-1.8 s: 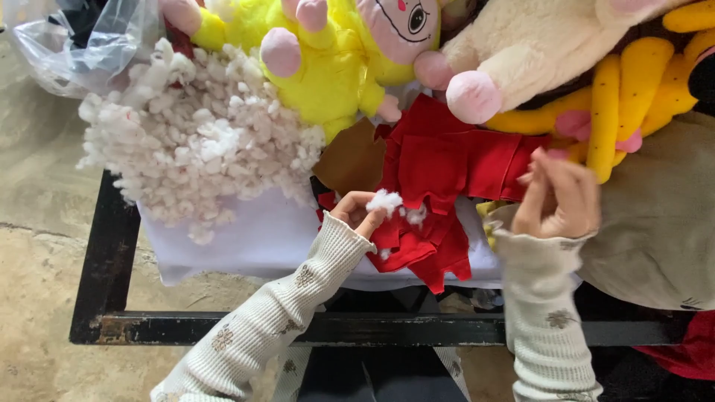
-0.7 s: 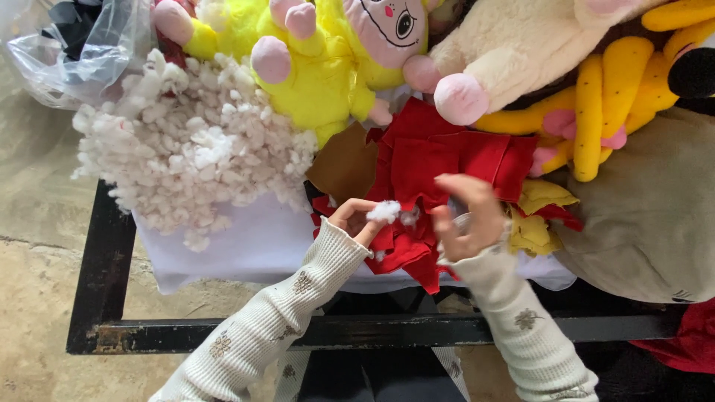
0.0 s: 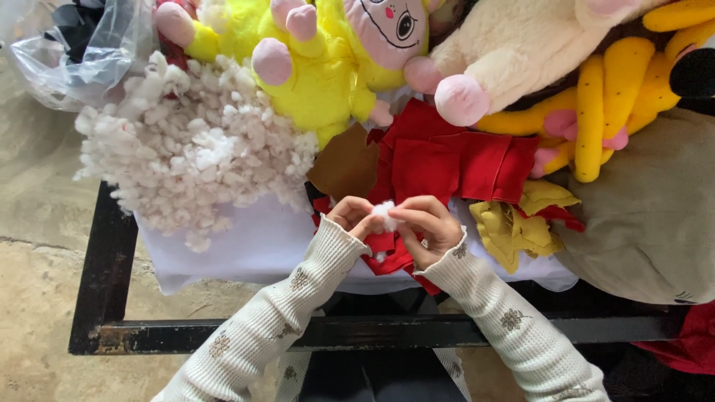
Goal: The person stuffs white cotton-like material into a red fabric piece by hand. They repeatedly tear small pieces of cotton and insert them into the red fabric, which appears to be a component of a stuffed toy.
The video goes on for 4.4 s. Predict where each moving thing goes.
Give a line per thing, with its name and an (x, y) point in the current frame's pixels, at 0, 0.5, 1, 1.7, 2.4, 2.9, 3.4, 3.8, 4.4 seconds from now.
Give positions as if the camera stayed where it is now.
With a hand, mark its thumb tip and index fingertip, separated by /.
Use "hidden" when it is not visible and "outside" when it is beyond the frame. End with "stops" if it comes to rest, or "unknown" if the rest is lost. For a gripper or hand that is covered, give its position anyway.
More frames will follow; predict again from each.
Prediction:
small white cotton tuft: (384, 214) (392, 219) (388, 215) (391, 213) (395, 228) (402, 215) (390, 213) stops
left hand: (384, 215)/(379, 207) (390, 218)/(395, 210) (389, 219)/(390, 209) (380, 214)/(385, 205) (389, 224)/(391, 209) (394, 218)/(390, 211) (384, 215)/(385, 209) (386, 213)/(387, 202) (394, 219)/(394, 212)
right hand: (400, 222)/(392, 207) (399, 217)/(397, 212) (383, 225)/(388, 209) (398, 213)/(402, 201) (395, 225)/(392, 207) (416, 205)/(422, 200) (389, 224)/(389, 216) stops

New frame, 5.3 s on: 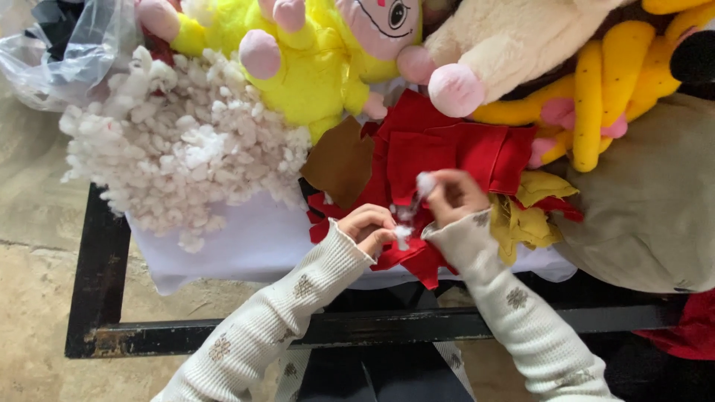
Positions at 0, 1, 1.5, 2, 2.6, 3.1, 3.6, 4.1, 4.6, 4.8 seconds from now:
small white cotton tuft: (403, 231) (402, 214) (394, 208) (391, 212) (386, 205) (389, 207) (390, 201) (398, 203) (389, 197) (396, 197)
left hand: (398, 232)/(395, 229) (393, 222)/(388, 212) (391, 216)/(387, 212) (388, 215)/(384, 212) (385, 209)/(375, 199) (385, 215)/(389, 204) (387, 206)/(385, 191) (390, 207)/(392, 204) (388, 195)/(388, 191) (393, 198)/(392, 194)
right hand: (433, 184)/(430, 174) (421, 189)/(424, 177) (403, 205)/(404, 197) (392, 216)/(391, 205) (401, 206)/(397, 201) (387, 217)/(402, 210) (391, 212)/(394, 190) (403, 197)/(403, 188) (396, 205)/(396, 189) (403, 198)/(403, 185)

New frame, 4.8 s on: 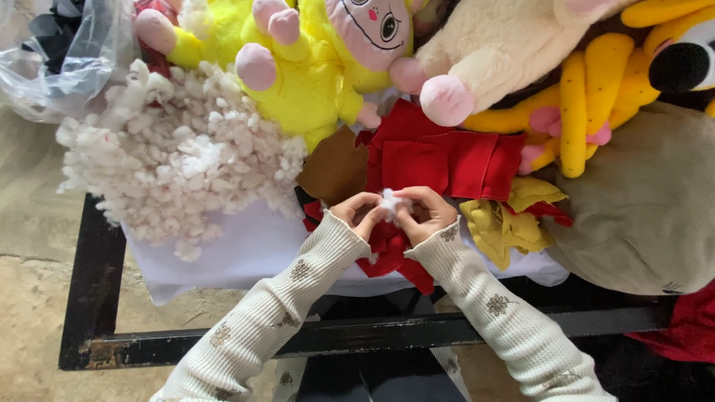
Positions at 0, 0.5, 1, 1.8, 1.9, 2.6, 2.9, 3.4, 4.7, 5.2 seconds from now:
small white cotton tuft: (390, 203) (381, 197) (397, 208) (406, 200) (394, 200) (392, 209) (385, 196) (385, 205) (397, 202) (393, 207)
left hand: (387, 204)/(386, 200) (382, 203)/(382, 194) (388, 212)/(387, 207) (388, 214)/(389, 206) (385, 207)/(380, 190) (385, 215)/(386, 206) (380, 199)/(375, 180) (387, 209)/(389, 200) (384, 212)/(387, 205) (386, 210)/(383, 204)
right hand: (397, 204)/(396, 191) (389, 211)/(392, 197) (414, 196)/(413, 188) (435, 182)/(452, 169) (409, 197)/(411, 190) (401, 207)/(403, 197) (401, 204)/(398, 192) (395, 210)/(391, 198) (414, 194)/(416, 184) (401, 211)/(400, 200)

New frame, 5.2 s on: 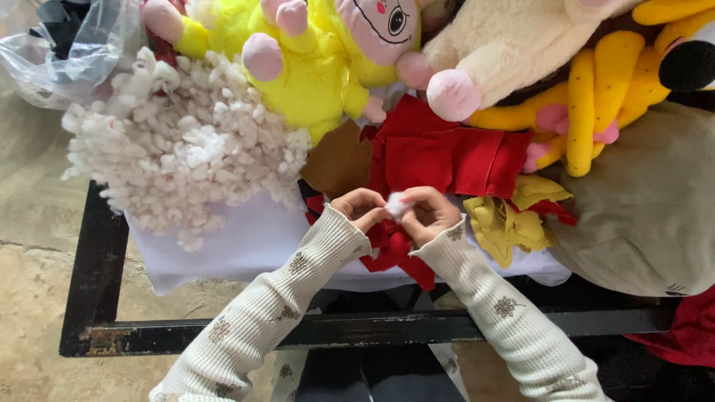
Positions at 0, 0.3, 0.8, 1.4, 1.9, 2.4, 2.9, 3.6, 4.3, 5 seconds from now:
right hand: (403, 210)/(402, 199) (403, 201)/(411, 184) (392, 208)/(394, 201) (388, 217)/(393, 201) (432, 186)/(436, 177) (391, 212)/(390, 203) (390, 210)/(397, 196) (387, 215)/(399, 183) (404, 196)/(406, 193) (391, 211)/(390, 199)

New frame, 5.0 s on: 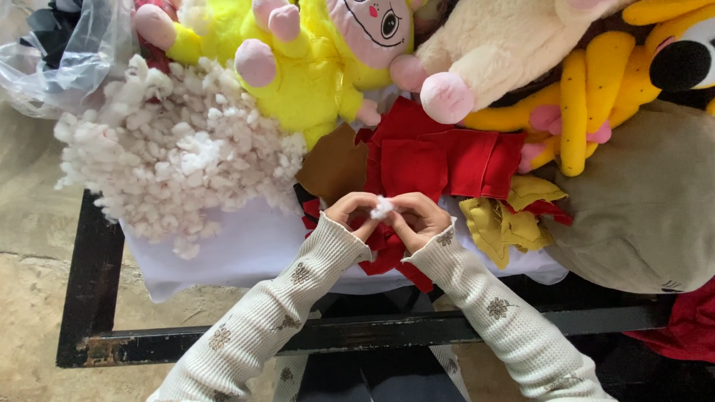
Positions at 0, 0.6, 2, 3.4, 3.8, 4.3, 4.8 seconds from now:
small white cotton tuft: (381, 208) (388, 209) (394, 204) (389, 213) (401, 203) (388, 205) (393, 208)
left hand: (383, 214)/(381, 204) (389, 213)/(380, 209) (394, 210)/(394, 193) (385, 210)/(386, 204) (386, 207)/(386, 198) (389, 215)/(390, 194) (383, 212)/(386, 202)
right hand: (388, 212)/(387, 200) (400, 205)/(398, 198) (408, 194)/(408, 186) (399, 211)/(396, 201) (432, 188)/(439, 172) (394, 210)/(399, 197) (413, 195)/(417, 186)

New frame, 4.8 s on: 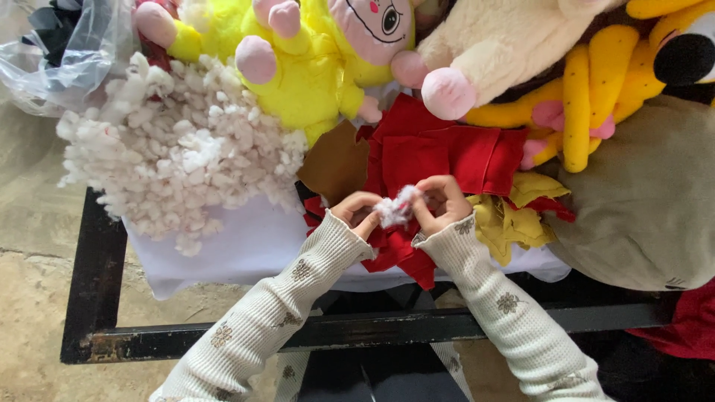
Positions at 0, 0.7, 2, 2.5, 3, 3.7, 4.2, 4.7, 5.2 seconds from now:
left hand: (386, 210)/(389, 200) (387, 206)/(386, 194) (381, 202)/(384, 197) (379, 197)/(380, 189) (389, 209)/(387, 206) (381, 203)/(385, 193) (390, 209)/(393, 203) stops
right hand: (416, 194)/(420, 185) (394, 212)/(392, 206) (394, 211)/(397, 193) (388, 212)/(397, 178) (403, 203)/(398, 194) (386, 216)/(391, 200) (418, 199)/(425, 188) (392, 213)/(393, 204) (402, 202)/(404, 198)

